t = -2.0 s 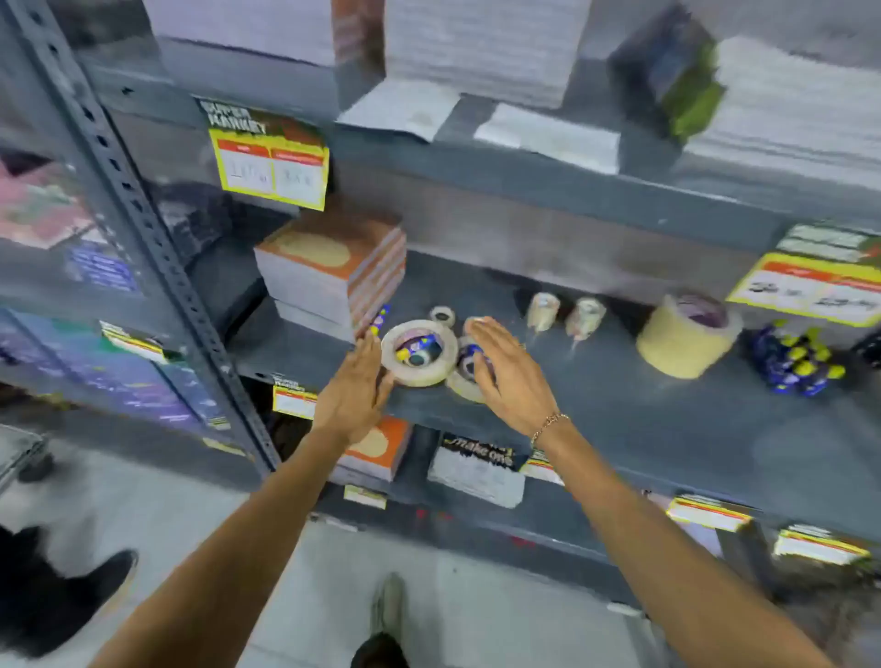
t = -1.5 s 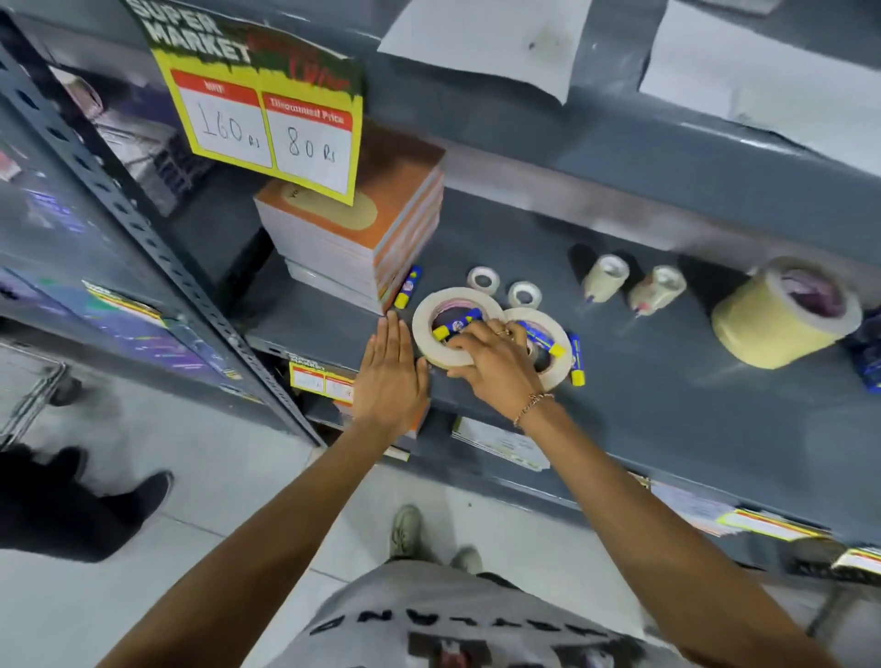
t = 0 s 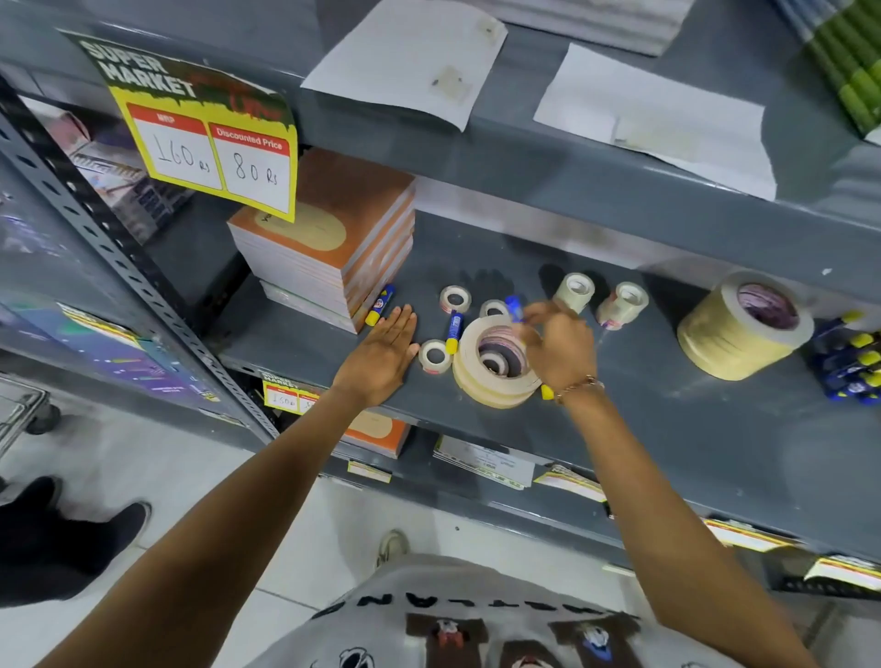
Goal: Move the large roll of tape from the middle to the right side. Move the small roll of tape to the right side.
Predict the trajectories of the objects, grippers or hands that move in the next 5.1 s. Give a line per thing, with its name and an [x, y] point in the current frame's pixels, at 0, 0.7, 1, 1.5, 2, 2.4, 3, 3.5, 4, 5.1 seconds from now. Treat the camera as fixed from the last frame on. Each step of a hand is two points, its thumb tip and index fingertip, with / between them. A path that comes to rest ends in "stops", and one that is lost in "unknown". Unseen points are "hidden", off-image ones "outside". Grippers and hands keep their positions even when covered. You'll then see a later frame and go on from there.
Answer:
large roll of masking tape: [497, 361] [500, 356] [498, 359] [699, 374] [741, 415] stops
small roll of clear tape: [496, 361] [496, 361] [496, 361] [496, 361] [496, 361] [489, 366] [490, 331] [491, 303] [454, 287] [632, 366]
small roll of clear tape: [435, 355] [435, 355] [435, 355] [435, 355] [435, 355] [435, 355] [429, 351] [488, 310] [451, 294] [626, 370]
small roll of clear tape: [494, 310] [494, 310] [494, 310] [494, 310] [494, 310] [494, 310] [494, 310] [488, 318] [449, 300] [621, 373]
small roll of clear tape: [454, 299] [454, 299] [454, 299] [454, 299] [454, 299] [454, 299] [454, 299] [454, 299] [448, 303] [615, 376]
blue glue stick with yellow cap: [515, 309] [545, 373] stops
left hand: [414, 346]/[409, 309] [415, 347]/[410, 311] [415, 346]/[410, 310] [413, 347]/[411, 311] [410, 348]/[407, 313] [411, 349]/[408, 313] [411, 345]/[408, 311] [410, 346]/[407, 310] [410, 345]/[407, 309] [396, 365]/[383, 326]
right hand: [522, 322]/[523, 317] [462, 395]/[483, 371] [473, 401]/[487, 364] [648, 394]/[674, 383] [624, 366]/[640, 365] [495, 375]/[503, 351] [426, 367]/[423, 339] [489, 310]/[486, 291] [455, 292]/[449, 273] [482, 293]/[469, 285]

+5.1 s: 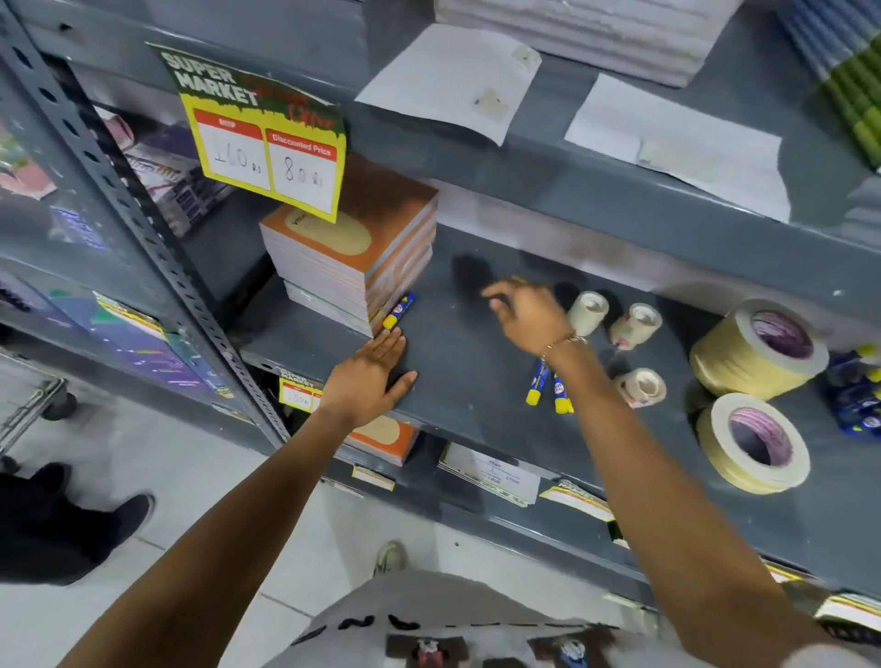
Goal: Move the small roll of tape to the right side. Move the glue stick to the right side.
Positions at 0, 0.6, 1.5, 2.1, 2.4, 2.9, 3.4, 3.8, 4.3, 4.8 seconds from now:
blue glue stick with yellow cap: [398, 311] [467, 306] [574, 375] [644, 403] [870, 477] [822, 481] stops
blue glue stick with yellow cap: [537, 383] [537, 383] [537, 383] [537, 383] [537, 383] [537, 383] [537, 383] [537, 383] [594, 354] outside
blue glue stick with yellow cap: [560, 394] [560, 394] [560, 394] [560, 394] [560, 394] [560, 394] [553, 390] [548, 386] [716, 440] outside
blue glue stick with yellow cap: [567, 397] [567, 397] [567, 397] [632, 416] [860, 492] [816, 474] stops
left hand: [411, 370]/[400, 332] [431, 367]/[418, 325] [474, 347]/[456, 306] [547, 407]/[542, 360] [609, 428]/[594, 383] [613, 421]/[595, 379] [579, 391]/[559, 351] [478, 353]/[461, 322] [517, 352]/[500, 321] [601, 393]/[578, 358]
right hand: [500, 304]/[488, 296] [471, 314]/[465, 302] [569, 380]/[580, 384] [631, 415]/[621, 413] [845, 472]/[841, 492] [811, 456]/[810, 479] [812, 409]/[800, 405] [549, 375]/[563, 402] [546, 364]/[552, 372] outside

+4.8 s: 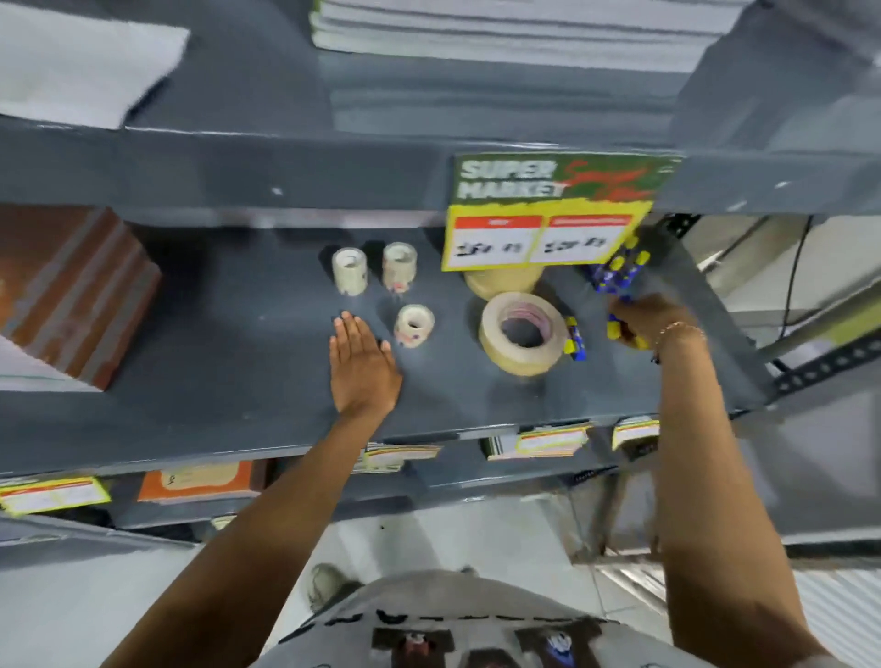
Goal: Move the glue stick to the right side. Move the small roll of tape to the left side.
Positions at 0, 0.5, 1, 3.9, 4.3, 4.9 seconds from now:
small roll of clear tape: [412, 332] [412, 332] [412, 332] [412, 332] [396, 318] [318, 238]
small roll of clear tape: [410, 336] [410, 336] [410, 336] [410, 336] [396, 324] [321, 249]
blue glue stick with yellow cap: [614, 322] [583, 337] stops
blue glue stick with yellow cap: [635, 331] [588, 331] stops
left hand: [380, 344]/[350, 318] [381, 344]/[352, 320] [379, 344]/[352, 319] [288, 331]/[263, 295] stops
right hand: [605, 297]/[615, 318] [584, 323]/[590, 339] [590, 322]/[593, 317] [398, 280]/[431, 265] [388, 333]/[395, 316] [324, 274]/[319, 254]

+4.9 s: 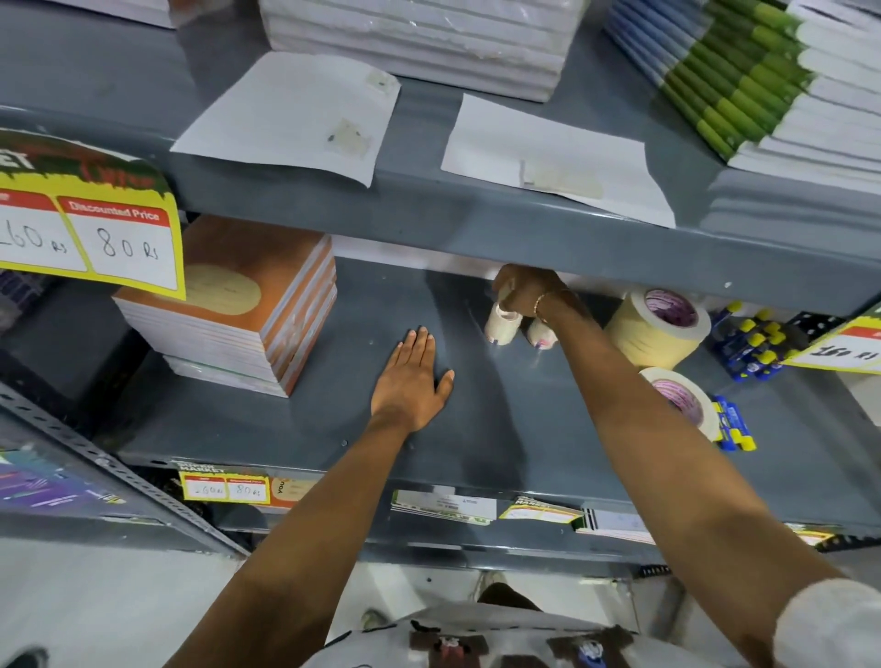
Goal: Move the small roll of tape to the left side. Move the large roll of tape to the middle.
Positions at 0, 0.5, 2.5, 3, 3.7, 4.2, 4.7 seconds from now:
large roll of masking tape: [681, 405] [681, 405] [681, 405] [681, 405] [686, 413] [690, 419] [719, 321]
left hand: [448, 368]/[425, 330] [449, 368]/[426, 330] [542, 405]/[498, 368] [504, 389]/[457, 352] [612, 417]/[587, 375] stops
right hand: [505, 326]/[498, 305] [498, 332]/[490, 305] [630, 339]/[622, 341] unknown

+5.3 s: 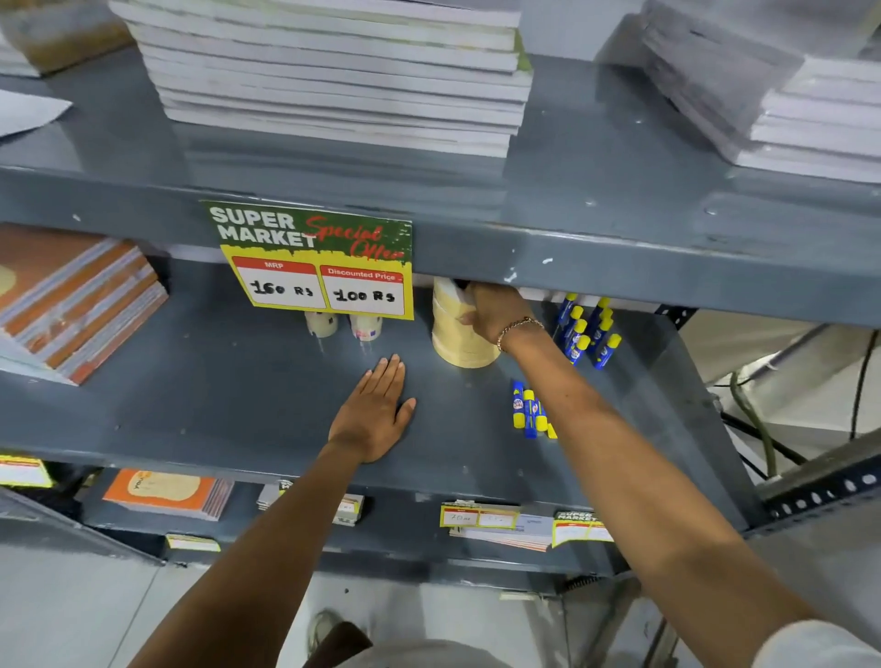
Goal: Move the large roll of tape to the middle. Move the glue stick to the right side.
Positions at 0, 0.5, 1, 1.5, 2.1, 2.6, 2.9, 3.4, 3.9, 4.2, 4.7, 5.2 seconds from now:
large roll of masking tape: [457, 299] [474, 305] stops
blue glue stick with yellow cap: [530, 413] [530, 413] [530, 413] [530, 413] [530, 413] [530, 413] [530, 413] [530, 413] [473, 401] [481, 401] [631, 392] [627, 390]
blue glue stick with yellow cap: [541, 415] [541, 415] [541, 415] [541, 415] [541, 415] [499, 391] [570, 381] [580, 365] stops
blue glue stick with yellow cap: [551, 426] [551, 426] [554, 409] [616, 385] [616, 370] stops
left hand: [410, 398]/[398, 359] [412, 395]/[396, 359] [451, 393]/[414, 365] stops
right hand: [463, 317]/[471, 296] [460, 407]/[434, 386] [565, 431]/[571, 426] [611, 390]/[615, 395] [588, 397]/[608, 403] [500, 401]/[509, 401] [569, 388]/[567, 391] [570, 379]/[573, 390] [475, 409]/[491, 424] [486, 414]/[500, 406] [613, 403]/[622, 408] [567, 421]/[578, 418]

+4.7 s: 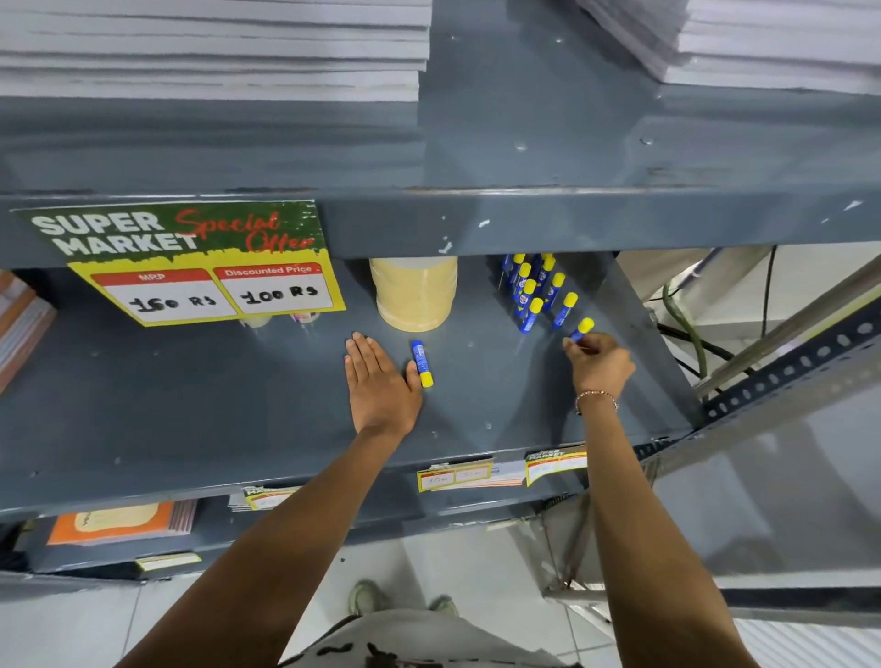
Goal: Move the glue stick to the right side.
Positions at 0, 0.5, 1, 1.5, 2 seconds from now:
blue glue stick with yellow cap: [421, 364] [421, 364] [415, 358] [560, 344] [543, 335]
right hand: [566, 342]/[574, 345] [525, 367]/[535, 363] [428, 369]/[435, 367] [552, 349]/[556, 352] [526, 349]/[532, 355]

